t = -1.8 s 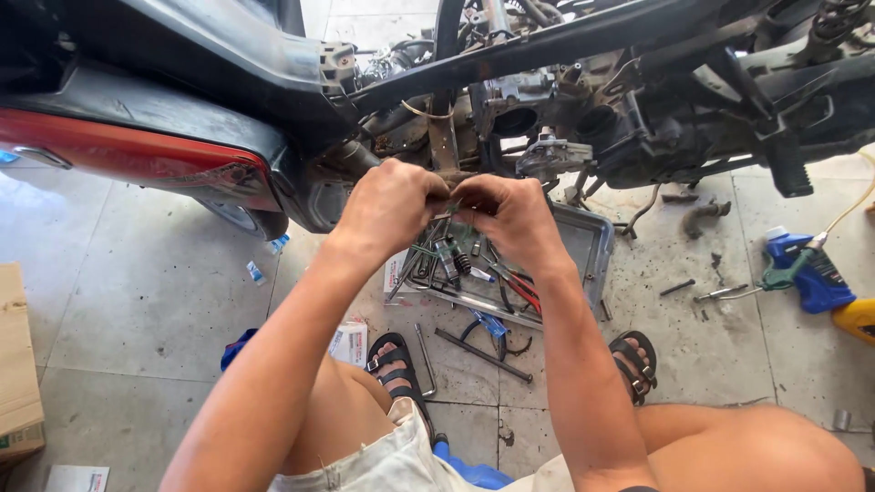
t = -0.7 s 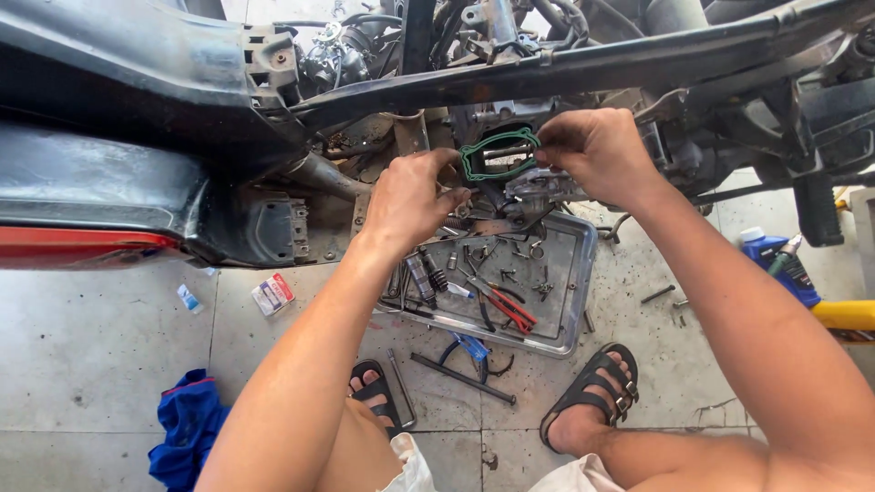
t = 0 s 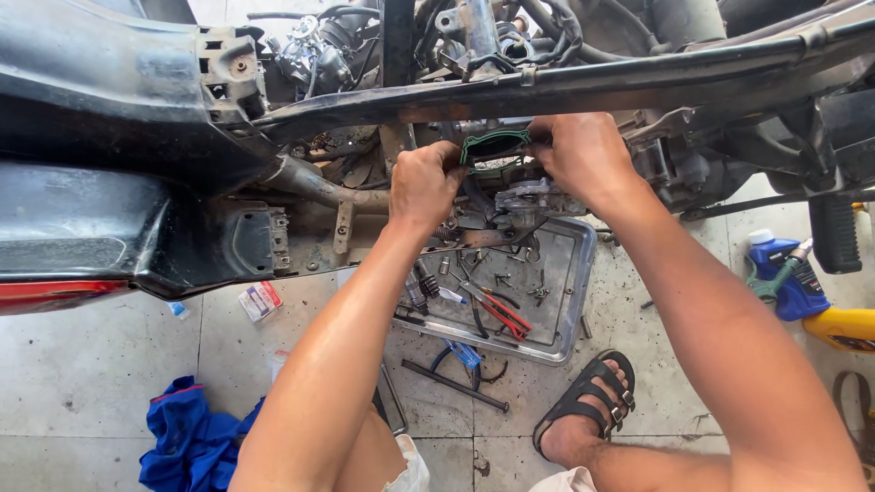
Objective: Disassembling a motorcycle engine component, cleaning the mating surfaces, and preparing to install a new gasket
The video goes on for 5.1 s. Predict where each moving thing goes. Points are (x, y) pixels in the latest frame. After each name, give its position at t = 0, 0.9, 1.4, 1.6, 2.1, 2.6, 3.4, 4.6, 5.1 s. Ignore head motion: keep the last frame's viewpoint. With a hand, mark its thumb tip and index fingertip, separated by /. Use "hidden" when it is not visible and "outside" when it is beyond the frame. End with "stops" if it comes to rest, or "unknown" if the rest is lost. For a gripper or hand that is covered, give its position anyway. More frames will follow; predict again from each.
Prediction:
blue-green gasket: (495, 145) (495, 143) (499, 142) (497, 142) (495, 143) (493, 141) (497, 168) (466, 178) (499, 234)
silver water pump housing: (526, 204) (526, 204) (526, 204) (526, 204) (526, 204) (526, 204) (526, 204) (506, 245) (486, 269)
left hand: (462, 173)/(464, 161) (461, 164)/(457, 157) (463, 161)/(455, 155) (462, 162)/(454, 156) (460, 160)/(451, 155) (459, 161)/(451, 153) (467, 179)/(459, 169) (427, 197)/(423, 182) (464, 240)/(468, 231)
right hand: (537, 151)/(528, 141) (534, 133)/(546, 119) (545, 130)/(545, 107) (546, 124)/(549, 107) (536, 134)/(547, 106) (532, 128)/(538, 103) (536, 161)/(530, 156) (521, 261)/(514, 238) (475, 312)/(464, 301)

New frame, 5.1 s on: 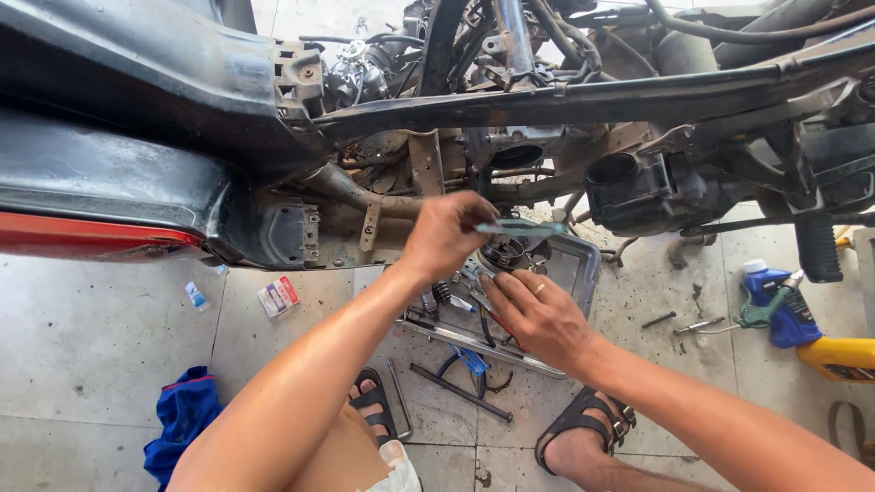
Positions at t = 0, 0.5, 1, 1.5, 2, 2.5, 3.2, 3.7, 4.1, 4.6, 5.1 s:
blue-green gasket: (520, 228) (517, 276) (513, 295) (506, 288) (503, 286) (495, 286) (494, 292) (495, 298) (492, 301) (486, 301) (485, 301)
silver water pump housing: (506, 260) (522, 282) (535, 280) (518, 282) (515, 281) (509, 285) (503, 289) (503, 294) (500, 295) (494, 295) (492, 296)
left hand: (488, 233)/(492, 224) (494, 269)/(507, 258) (510, 269)/(523, 249) (498, 260)/(499, 238) (494, 270)/(511, 230) (488, 271)/(502, 248) (477, 282)/(484, 259) (476, 286)/(475, 251) (487, 311)/(479, 247) (472, 315)/(481, 253) (470, 317)/(479, 253)
right hand: (495, 296)/(486, 285) (542, 355)/(537, 335) (558, 286)/(546, 288) (547, 283)/(545, 287) (544, 283)/(542, 289) (540, 276)/(534, 281) (532, 309)/(529, 274) (524, 318)/(521, 280) (518, 323)/(512, 284) (524, 304)/(514, 290) (523, 297)/(515, 293)

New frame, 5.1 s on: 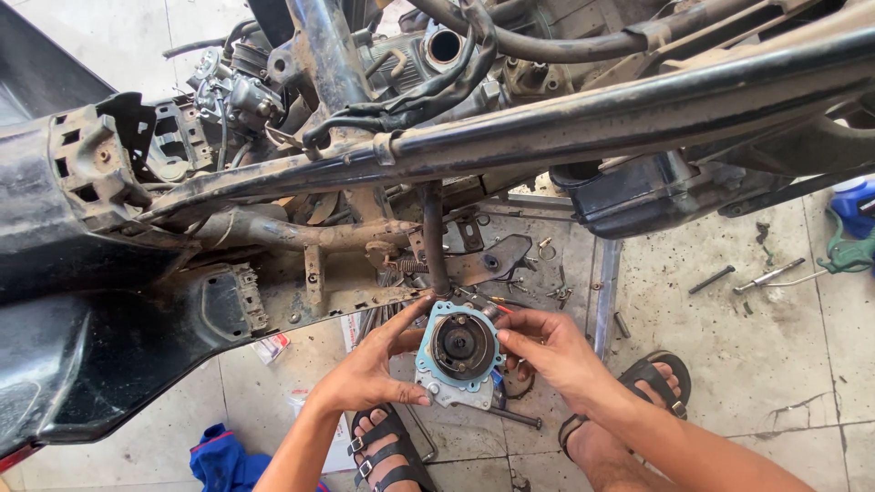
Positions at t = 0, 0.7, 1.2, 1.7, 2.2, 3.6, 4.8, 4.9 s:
blue-green gasket: (459, 346) (558, 303) (555, 285) stops
silver water pump housing: (459, 353) (455, 357) (457, 357) (447, 358) (446, 356) (405, 397) stops
small white sealant tube: hidden hidden hidden hidden hidden (407, 361) (434, 319) (437, 311)
small blue tube cap: hidden hidden hidden hidden hidden (389, 368) (338, 307) (330, 314)
left hand: (422, 408)/(432, 299) (410, 408)/(432, 304) (410, 408)/(433, 305) (399, 406)/(425, 305) (408, 409)/(426, 304) (391, 370)/(377, 376) (326, 311)/(333, 305) (320, 313)/(329, 308)
right hand: (503, 340)/(494, 332) (587, 291)/(580, 295) (578, 287)/(577, 266) (526, 324)/(522, 313) (453, 332)/(456, 325) (423, 369)/(423, 359) (446, 335)/(449, 318) (451, 329)/(455, 310)

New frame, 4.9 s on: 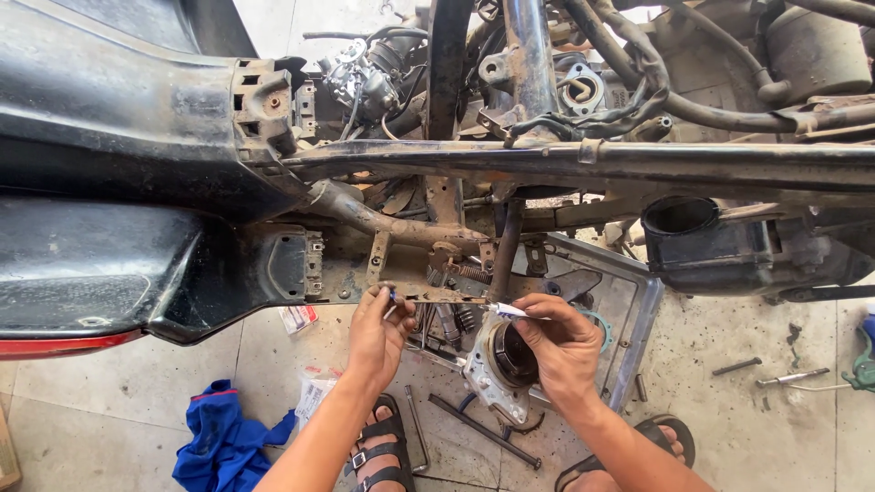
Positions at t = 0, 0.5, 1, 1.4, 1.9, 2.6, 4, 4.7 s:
silver water pump housing: (503, 365) (488, 365) (478, 363) (476, 362) (485, 360) (488, 366) (491, 357) (487, 352)
small white sealant tube: (511, 312) (500, 326) (480, 356) (479, 348) (487, 331) (482, 337) hidden hidden
left hand: (384, 290)/(392, 288) (489, 396)/(479, 336) (487, 396)/(483, 339) (485, 396)/(485, 340) (483, 396)/(481, 339) (482, 399)/(479, 341) (460, 387)/(472, 334) (451, 381)/(469, 334)
right hand: (518, 331)/(530, 313) (508, 344)/(522, 313) (495, 368)/(480, 347) (501, 360)/(475, 333) (508, 338)/(483, 317) (502, 340)/(482, 324) (515, 317)/(482, 295) (522, 329)/(491, 304)

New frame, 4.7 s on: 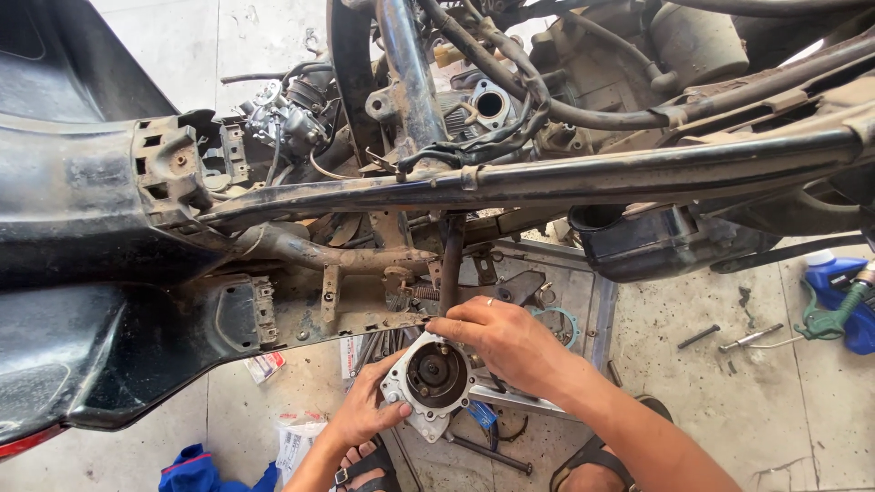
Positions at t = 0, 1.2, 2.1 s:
right hand: (469, 345)/(433, 327) (491, 376)/(456, 357) (494, 390)/(462, 372)

